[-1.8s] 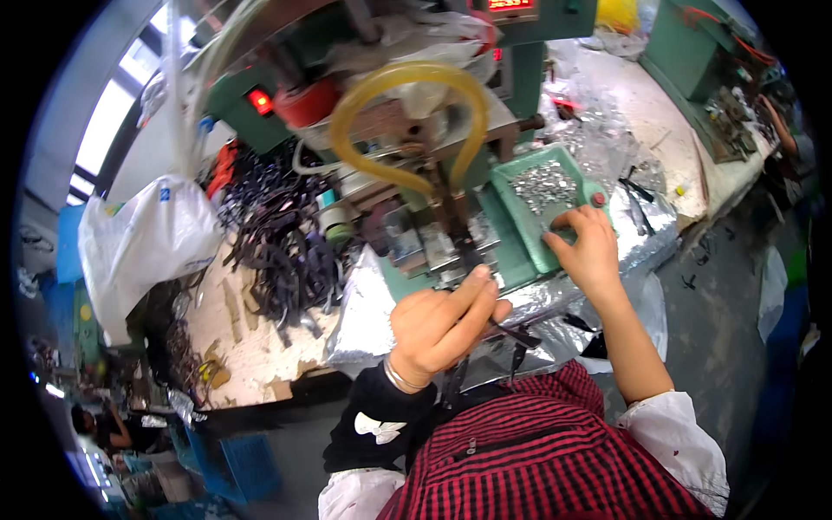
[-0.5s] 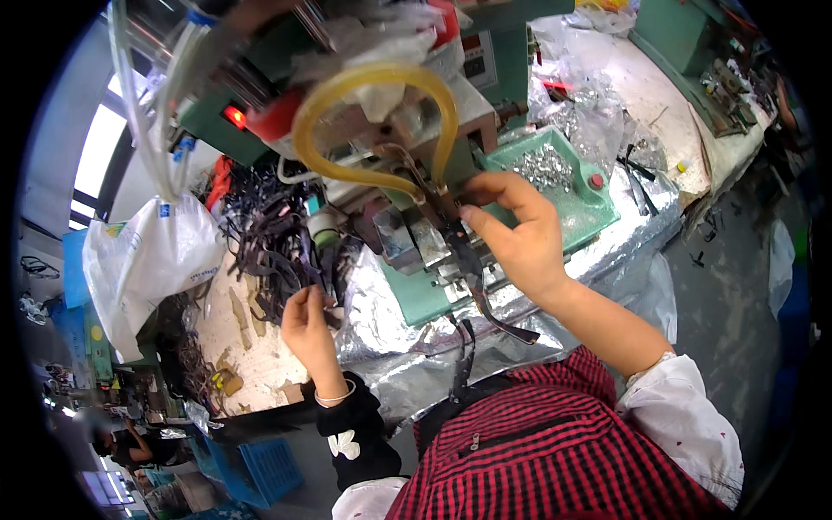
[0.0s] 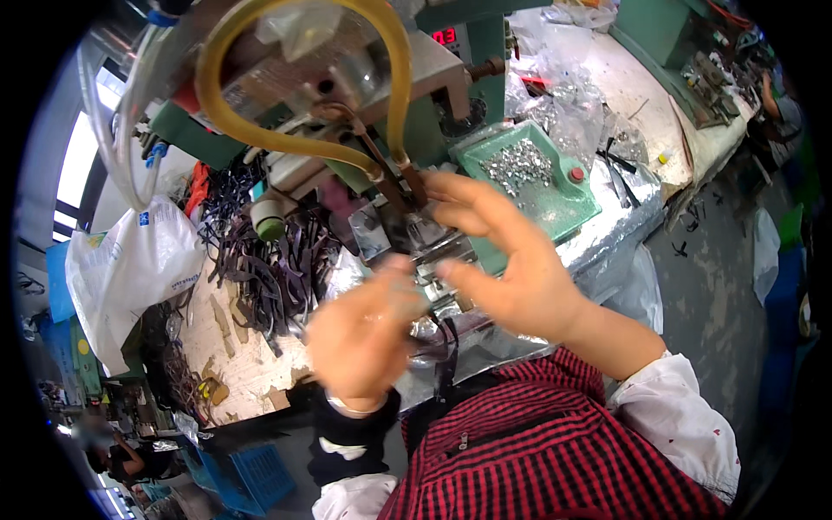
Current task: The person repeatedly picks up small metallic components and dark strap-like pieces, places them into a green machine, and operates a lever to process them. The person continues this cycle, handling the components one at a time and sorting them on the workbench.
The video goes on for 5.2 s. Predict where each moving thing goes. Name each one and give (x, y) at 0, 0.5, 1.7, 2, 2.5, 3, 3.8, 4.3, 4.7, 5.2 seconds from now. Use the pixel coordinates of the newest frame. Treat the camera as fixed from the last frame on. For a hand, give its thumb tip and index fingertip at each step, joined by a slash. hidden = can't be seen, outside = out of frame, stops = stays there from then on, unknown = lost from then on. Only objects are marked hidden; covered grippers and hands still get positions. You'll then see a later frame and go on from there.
dark strap-like eyeglass arm: (350, 275) (447, 261) (461, 277) (461, 277) hidden hidden hidden hidden hidden hidden
dark strap-like eyeglass arm: hidden hidden hidden (281, 289) (356, 234) (448, 251) (447, 270) (449, 257) (448, 254) (459, 276)
left hand: (404, 292)/(405, 287) (461, 284)/(466, 281) (284, 300)/(278, 299) (286, 294)/(283, 296) (349, 279)/(345, 268) (470, 277)/(471, 271) (467, 310)/(474, 300) (468, 293)/(472, 285) (463, 284)/(468, 280) (360, 266)/(341, 254)
right hand: (445, 268)/(440, 180) (558, 178)/(554, 158) (530, 216)/(526, 201) (447, 205)/(451, 168) (456, 268)/(443, 178) (544, 175)/(538, 151) (541, 209)/(541, 204) (549, 171)/(540, 160) (544, 198)/(542, 187) (526, 191)/(522, 178)

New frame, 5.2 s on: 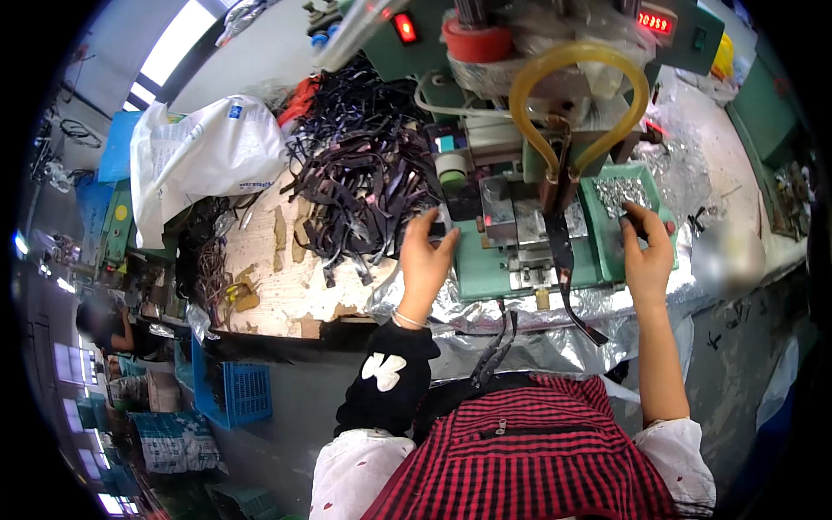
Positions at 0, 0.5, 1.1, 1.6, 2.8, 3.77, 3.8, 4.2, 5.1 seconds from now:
dark strap-like eyeglass arm: hidden hidden (364, 214) (547, 246) (566, 273) hidden hidden hidden hidden
dark strap-like eyeglass arm: hidden hidden hidden hidden hidden (444, 176) (475, 201) (562, 244) (566, 274)
left hand: (452, 231)/(438, 212) (353, 225)/(351, 218) (360, 219)/(352, 225) (566, 283)/(574, 274) (399, 228)/(389, 222) (455, 190)/(459, 188) (461, 189)/(463, 184) (566, 289)/(572, 280) (472, 220)/(429, 167)
right hand: (627, 223)/(628, 210) (661, 256)/(660, 247) (559, 212)/(582, 171) (629, 257)/(632, 235) (611, 217)/(612, 207) (562, 221)/(585, 170) (562, 224)/(586, 169) (663, 191)/(675, 157) (622, 223)/(623, 214)

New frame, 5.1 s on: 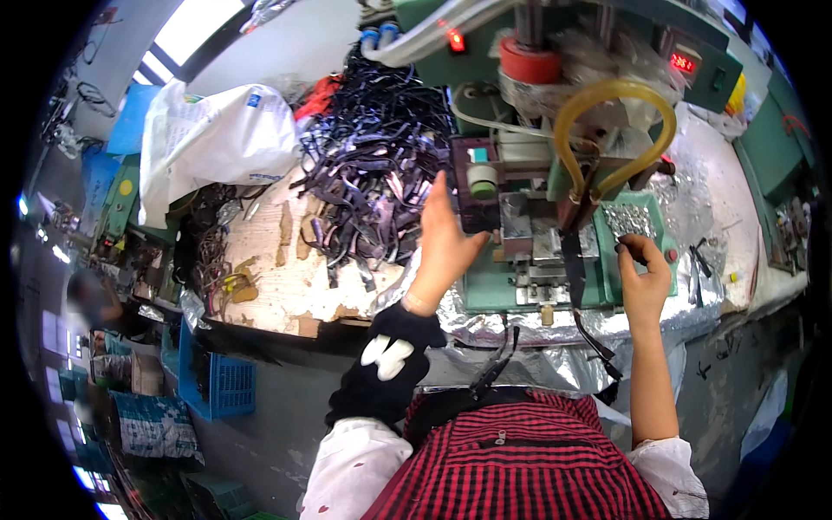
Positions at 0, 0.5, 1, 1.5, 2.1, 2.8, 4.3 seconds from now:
dark strap-like eyeglass arm: hidden hidden (395, 226) (511, 264) (542, 269) (574, 292) hidden
left hand: (480, 234)/(444, 177) (375, 238)/(391, 229) (397, 219)/(387, 190) (548, 289)/(542, 274) (569, 300)/(582, 295) (478, 229)/(445, 173) (566, 301)/(578, 299)
right hand: (626, 248)/(627, 240) (643, 269)/(643, 260) (584, 234)/(608, 202) (583, 262)/(601, 194) (667, 247)/(665, 229) (614, 243)/(614, 235) (607, 242)/(623, 194)

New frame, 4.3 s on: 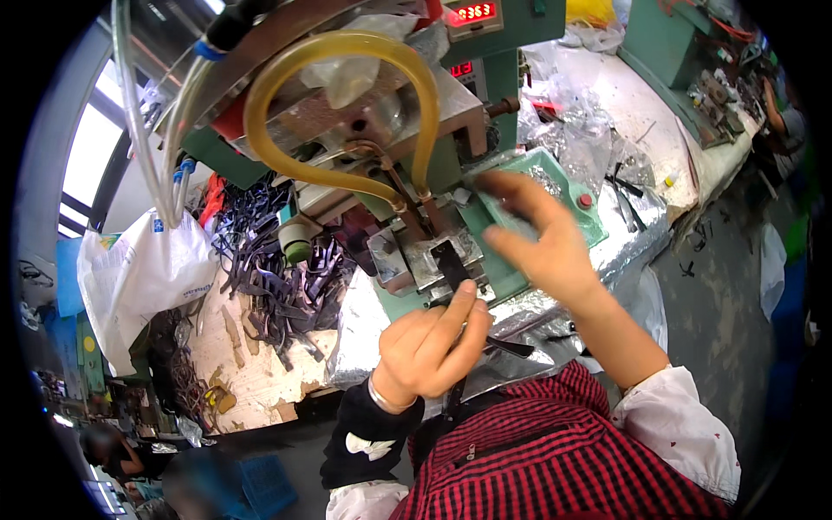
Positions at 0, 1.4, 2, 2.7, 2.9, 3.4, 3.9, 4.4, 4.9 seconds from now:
dark strap-like eyeglass arm: (458, 277) (467, 295) (467, 295) hidden hidden hidden hidden hidden hidden
dark strap-like eyeglass arm: hidden hidden (308, 316) (466, 273) (456, 280) (454, 302) (454, 302) (454, 302) hidden
left hand: (469, 311)/(477, 306) (284, 314)/(275, 320) (282, 308)/(283, 299) (479, 306)/(487, 301) (479, 308)/(477, 303) (302, 304)/(287, 293) (329, 296)/(310, 287) (348, 292)/(325, 279) (410, 317)/(406, 310)
right hand: (490, 234)/(487, 178) (586, 226)/(582, 217) (449, 241)/(462, 190) (577, 188)/(580, 163) (560, 242)/(557, 231) (505, 218)/(502, 204) (551, 248)/(551, 239) (443, 237)/(450, 200) (442, 289)/(429, 211)

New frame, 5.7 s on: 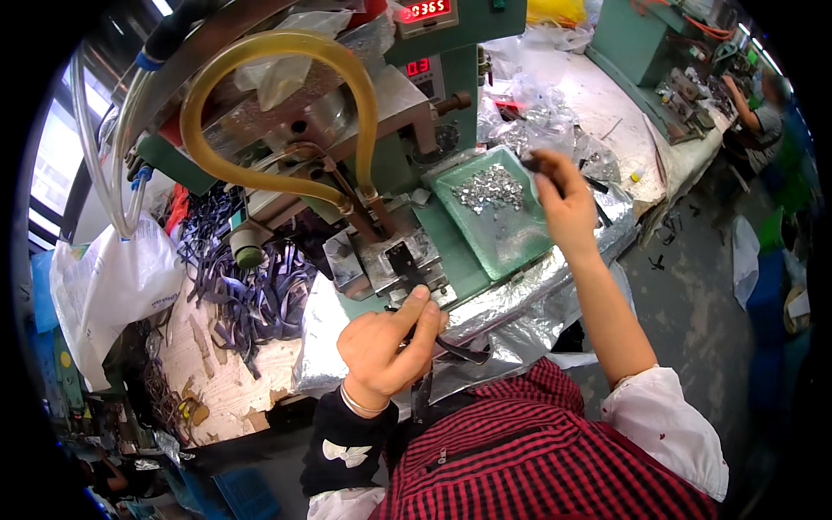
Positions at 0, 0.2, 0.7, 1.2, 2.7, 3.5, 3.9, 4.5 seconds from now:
dark strap-like eyeglass arm: (412, 281) (414, 280) (450, 291) (450, 291) hidden hidden hidden hidden
dark strap-like eyeglass arm: hidden hidden hidden hidden (413, 278) (419, 299) (419, 299) hidden
left hand: (430, 314)/(436, 305) (429, 312)/(433, 304) (242, 322)/(239, 316) (293, 283)/(281, 278) (446, 309)/(447, 298) (264, 309)/(264, 294) (238, 297)/(247, 295) (253, 273)/(262, 271)
right hand: (537, 183)/(531, 164) (513, 235)/(514, 222) (513, 217)/(510, 206) (550, 233)/(546, 224) (512, 211)/(510, 193) (489, 217)/(489, 214) (510, 216)/(512, 209) (392, 248)/(396, 210)

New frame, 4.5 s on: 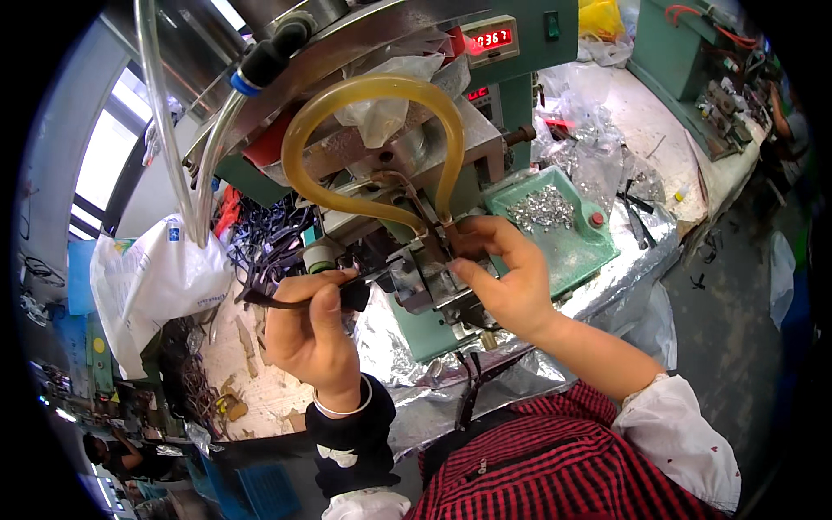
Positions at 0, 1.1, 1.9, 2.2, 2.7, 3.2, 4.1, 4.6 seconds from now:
dark strap-like eyeglass arm: (309, 300) (470, 297) (488, 317) (488, 317) (488, 317) hidden hidden hidden
dark strap-like eyeglass arm: hidden hidden hidden hidden (304, 288) (476, 299) (504, 306) (504, 306)
left hand: (326, 285)/(332, 282) (483, 326)/(489, 314) (320, 308)/(316, 308) (328, 309)/(315, 308) (303, 298)/(299, 290) (491, 333)/(498, 331) (301, 347)/(298, 342) (323, 343)/(317, 327)
right hand: (456, 264)/(460, 228) (560, 245)/(565, 238) (581, 241)/(577, 231) (550, 253)/(545, 237) (462, 264)/(477, 212) (551, 256)/(534, 238) (564, 217)/(560, 207) (588, 241)/(581, 229)

